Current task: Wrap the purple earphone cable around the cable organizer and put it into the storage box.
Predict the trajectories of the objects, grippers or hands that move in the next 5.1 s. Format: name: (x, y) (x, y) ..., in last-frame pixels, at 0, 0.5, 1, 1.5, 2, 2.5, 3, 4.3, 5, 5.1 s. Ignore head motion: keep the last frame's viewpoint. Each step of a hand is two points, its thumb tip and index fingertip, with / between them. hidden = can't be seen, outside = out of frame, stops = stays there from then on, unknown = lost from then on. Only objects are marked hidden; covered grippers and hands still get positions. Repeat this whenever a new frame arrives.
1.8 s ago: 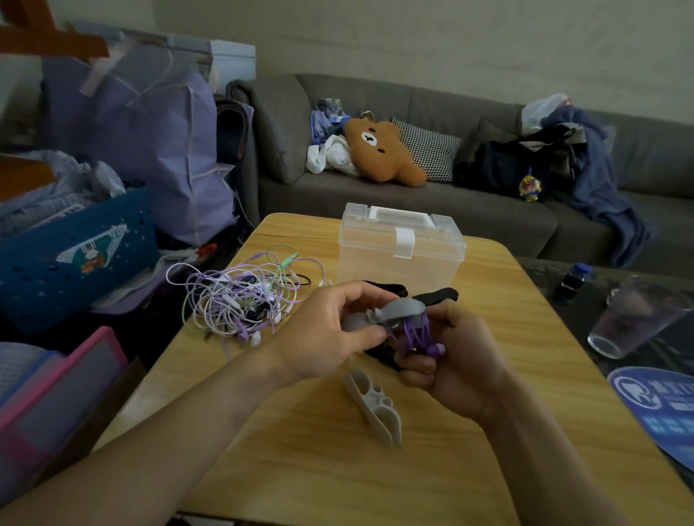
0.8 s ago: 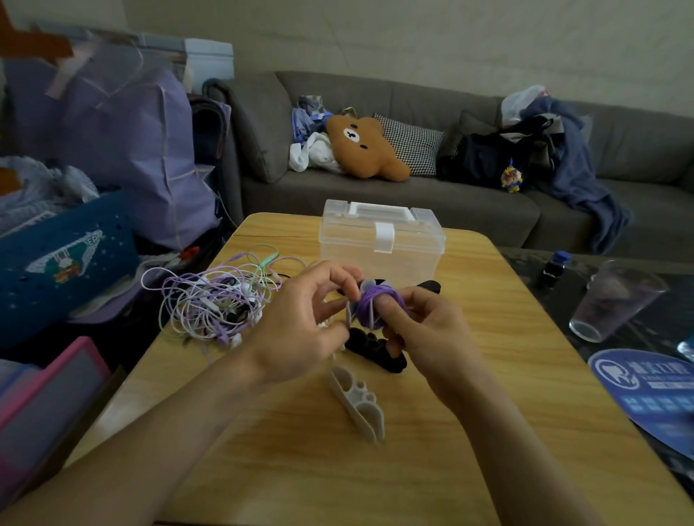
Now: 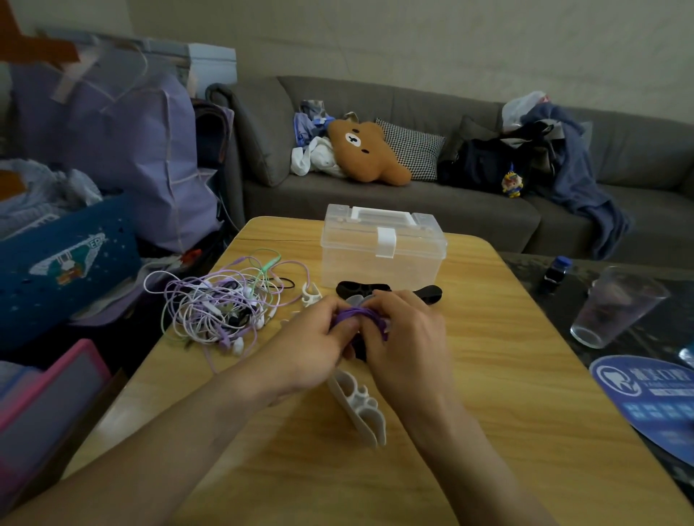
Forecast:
purple earphone cable: (358, 317) (352, 312) (352, 308) (366, 308) (352, 336) (397, 299) (431, 270) (405, 241) (361, 246) (353, 263)
grey cable organizer: (357, 303) (340, 288) (340, 297) (340, 327) (358, 302) (358, 262) (440, 270) (390, 231) (353, 235) (343, 249)
clear plastic storage box: (383, 249) (383, 249) (383, 249) (383, 249) (383, 249) (383, 249) (391, 240) (384, 240) (387, 263) (387, 263)
left hand: (356, 313)/(361, 321) (347, 305)/(353, 299) (353, 305)/(362, 295) (348, 309)/(360, 305) (355, 281)/(360, 314) (343, 254)/(362, 274) (385, 263)/(392, 218) (403, 145)/(395, 149) (324, 241)/(325, 268) (330, 241)/(332, 267)
right hand: (363, 314)/(357, 313) (356, 314)/(354, 306) (356, 324)/(360, 317) (363, 303)/(364, 294) (362, 297)/(354, 305) (368, 279)/(355, 294) (454, 264)/(424, 276) (400, 244)/(394, 239) (366, 233)/(385, 243) (350, 249)/(365, 257)

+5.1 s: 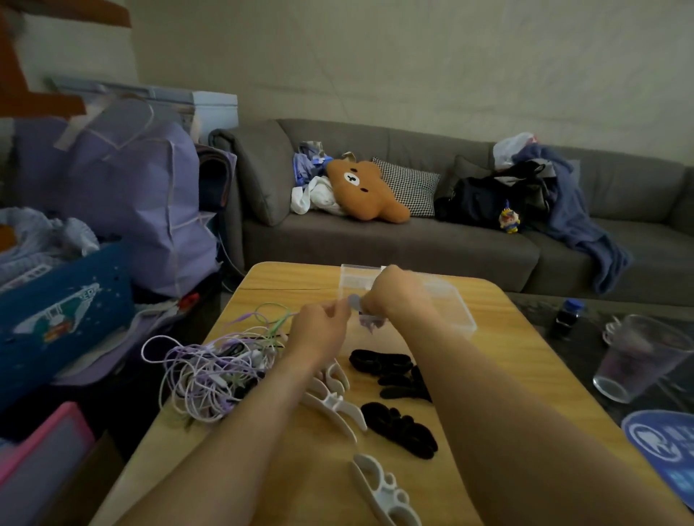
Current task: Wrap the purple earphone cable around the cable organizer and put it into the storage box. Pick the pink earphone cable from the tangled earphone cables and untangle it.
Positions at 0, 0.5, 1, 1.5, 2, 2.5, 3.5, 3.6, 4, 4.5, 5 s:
grey cable organizer: (357, 304) (350, 331) stops
tangled bunch of earphone cables: (217, 372) (217, 372) (252, 353) (250, 343) (267, 344) (271, 356) (254, 374) (249, 374) (243, 376) (248, 377) (301, 379)
pink earphone cable: hidden hidden hidden hidden (258, 411) (253, 412) (428, 303) (434, 303) (403, 314) (378, 358) (437, 315)
white cable organizer: (334, 407) (334, 407) (325, 402) (362, 406) hidden hidden (409, 455) stops
white cable organizer: (335, 376) (335, 376) (335, 376) (342, 384) hidden hidden (377, 409) stops
left hand: (345, 297)/(347, 327) (312, 287)/(325, 296) (264, 397)/(230, 346) (223, 354)/(215, 344) (245, 320)/(237, 340) (245, 334)/(236, 351) (380, 372)/(380, 379) (370, 364)/(364, 372) (363, 343)/(336, 381) (379, 357)/(367, 377) (315, 354)/(327, 340)
right hand: (362, 303)/(379, 311) (365, 273)/(364, 274) (312, 433)/(310, 383) (363, 393)/(364, 377) (315, 368)/(333, 349) (318, 354)/(315, 354) (483, 279)/(464, 285) (497, 279)/(481, 285) (456, 306)/(472, 292) (374, 354)/(365, 366) (518, 290)/(488, 293)

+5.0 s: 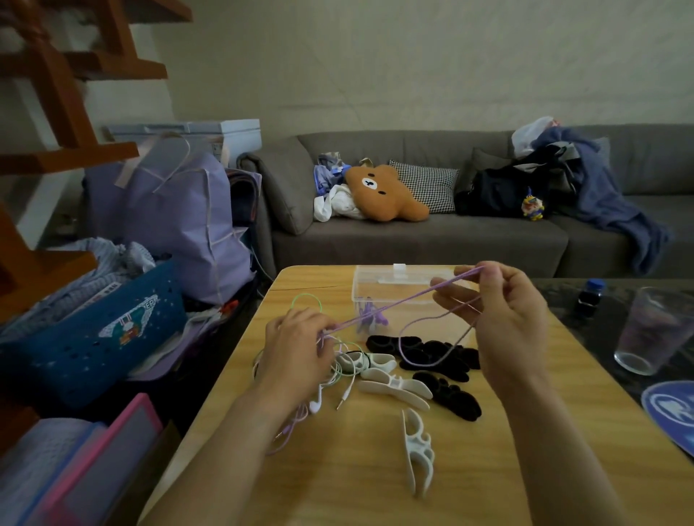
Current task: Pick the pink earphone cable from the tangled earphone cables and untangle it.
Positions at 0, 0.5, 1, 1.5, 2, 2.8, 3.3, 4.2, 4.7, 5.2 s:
tangled bunch of earphone cables: (329, 367) (336, 370) (340, 364) (346, 347) (343, 351) (357, 363) (351, 359) (348, 356) (333, 360) (358, 376)
pink earphone cable: (428, 293) (408, 345) (392, 416) (399, 392) (406, 403) (406, 401) (402, 418) (406, 419) (407, 404) (408, 411)
left hand: (332, 335)/(341, 323) (344, 328)/(352, 329) (356, 349)/(358, 337) (358, 331)/(348, 305) (333, 326)/(329, 322) (372, 346)/(362, 333) (363, 351)/(348, 335) (357, 347)/(339, 337) (319, 321)/(298, 328) (372, 343)/(375, 330)
right hand: (491, 264)/(467, 268) (385, 329)/(402, 334) (363, 336)/(361, 344) (421, 290)/(414, 296) (456, 293)/(438, 295) (411, 286)/(387, 298) (404, 299)/(402, 308) (360, 344)/(373, 357) (382, 321)/(378, 333) (375, 324)/(370, 337)

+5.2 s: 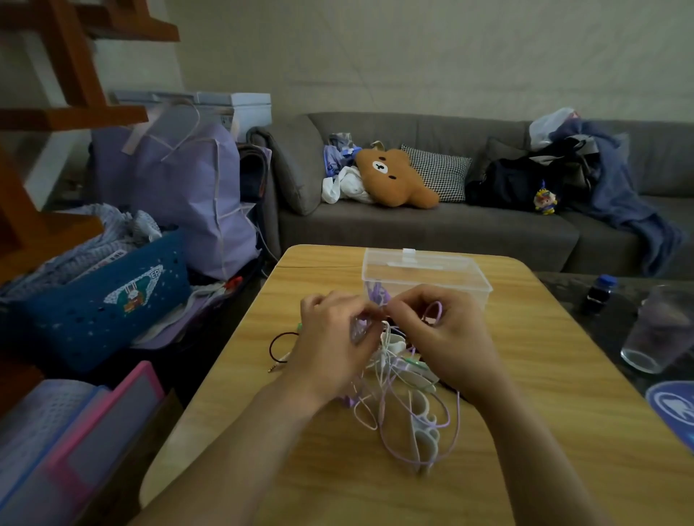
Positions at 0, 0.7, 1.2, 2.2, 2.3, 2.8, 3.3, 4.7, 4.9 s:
tangled bunch of earphone cables: (369, 352) (350, 364) (364, 382) (364, 382) (364, 382) (364, 382) (309, 349) (353, 356) (354, 369)
pink earphone cable: (418, 390) (453, 375) (513, 397) (487, 308) (477, 323) (474, 362) (511, 365) (490, 317) (476, 312)
left hand: (383, 322)/(388, 309) (351, 340)/(356, 315) (430, 357)/(441, 354) (359, 282)/(363, 290) (375, 288)/(379, 295) (434, 340)/(422, 343) (392, 327)/(402, 332) (356, 312)/(343, 293) (349, 329)/(382, 305)
right hand: (389, 302)/(384, 314) (495, 319)/(492, 328) (507, 330)/(495, 309) (575, 330)/(590, 318) (586, 330)/(608, 302) (470, 308)/(460, 324) (560, 311)/(587, 292) (549, 285)/(526, 285) (522, 282)/(488, 279)

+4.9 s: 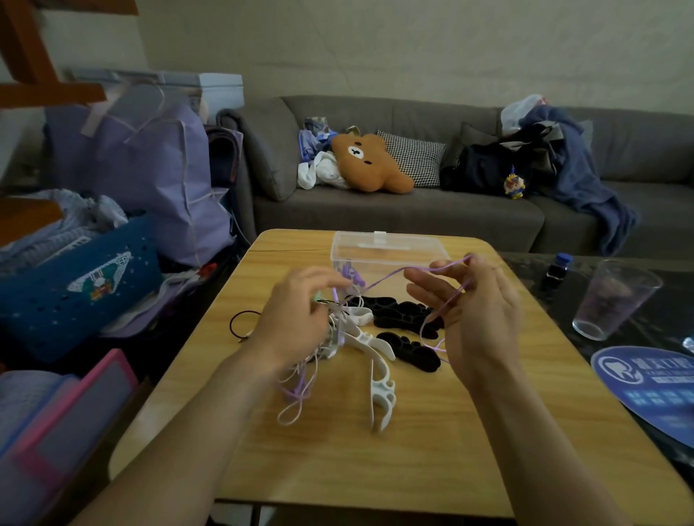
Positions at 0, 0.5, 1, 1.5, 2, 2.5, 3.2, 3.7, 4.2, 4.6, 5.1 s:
tangled bunch of earphone cables: (320, 342) (335, 349) (339, 340) (351, 339) (353, 339) (352, 348) (342, 362) (332, 354) (332, 376) stops
pink earphone cable: (434, 284) (438, 266) (424, 339) (431, 327) (427, 309) (425, 312) (418, 296) (408, 293) (394, 291) stops
left hand: (316, 305)/(348, 281) (361, 302)/(365, 300) (376, 322)/(367, 298) (386, 341)/(377, 298) (368, 315)/(366, 294) (370, 303)/(366, 299) (376, 332)/(371, 319) (353, 311)/(346, 291) (376, 301)/(367, 293) (368, 294)/(367, 277) (360, 295)/(360, 276)
right hand: (473, 255)/(444, 253) (496, 258)/(472, 246) (381, 321)/(392, 328) (402, 296)/(393, 295) (403, 285)/(394, 296) (397, 287)/(388, 292) (402, 283)/(394, 286) (407, 275)/(396, 281) (406, 277)/(391, 285) (395, 282)/(380, 287) (397, 279)/(383, 285)

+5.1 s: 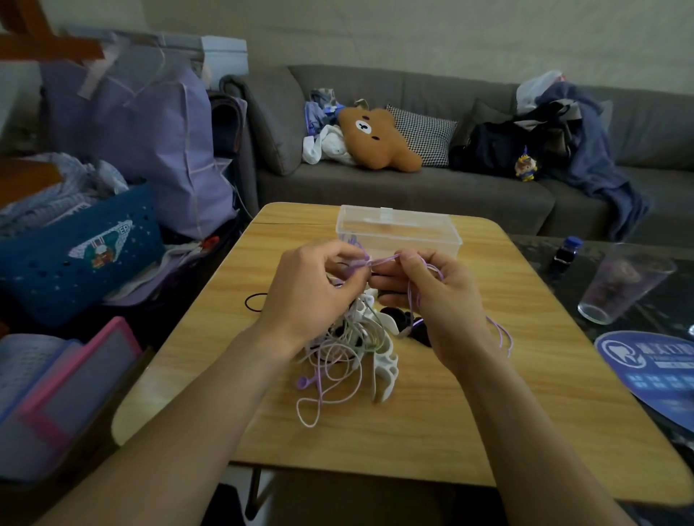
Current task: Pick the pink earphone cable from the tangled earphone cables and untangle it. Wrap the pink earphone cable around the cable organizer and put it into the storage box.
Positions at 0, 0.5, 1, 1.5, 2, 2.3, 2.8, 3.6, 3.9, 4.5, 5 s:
tangled bunch of earphone cables: (340, 342) (346, 329) (342, 326) (346, 338) (345, 338) (330, 324) (308, 301) (306, 282) stops
pink earphone cable: (399, 266) (405, 264) (405, 274) (411, 286) (411, 297) (443, 297) (447, 326) (449, 322) (430, 294) (467, 306) (458, 343)
left hand: (365, 267)/(367, 247) (352, 256)/(353, 265) (351, 262)/(351, 257) (382, 283)/(391, 287) (369, 264)/(373, 282) (335, 265)/(324, 287) (304, 279)/(314, 264) (322, 251)/(281, 232) (462, 369)/(455, 347) (389, 247)/(390, 282) (413, 280)/(415, 292)
right hand: (405, 251)/(390, 257) (415, 247)/(399, 258) (414, 251)/(411, 269) (416, 254)/(399, 265) (402, 262)/(397, 262) (460, 251)/(469, 256) (460, 275)/(449, 278) (454, 255)/(441, 258) (446, 236)/(427, 227) (532, 274)/(522, 277) (418, 273)/(413, 279)

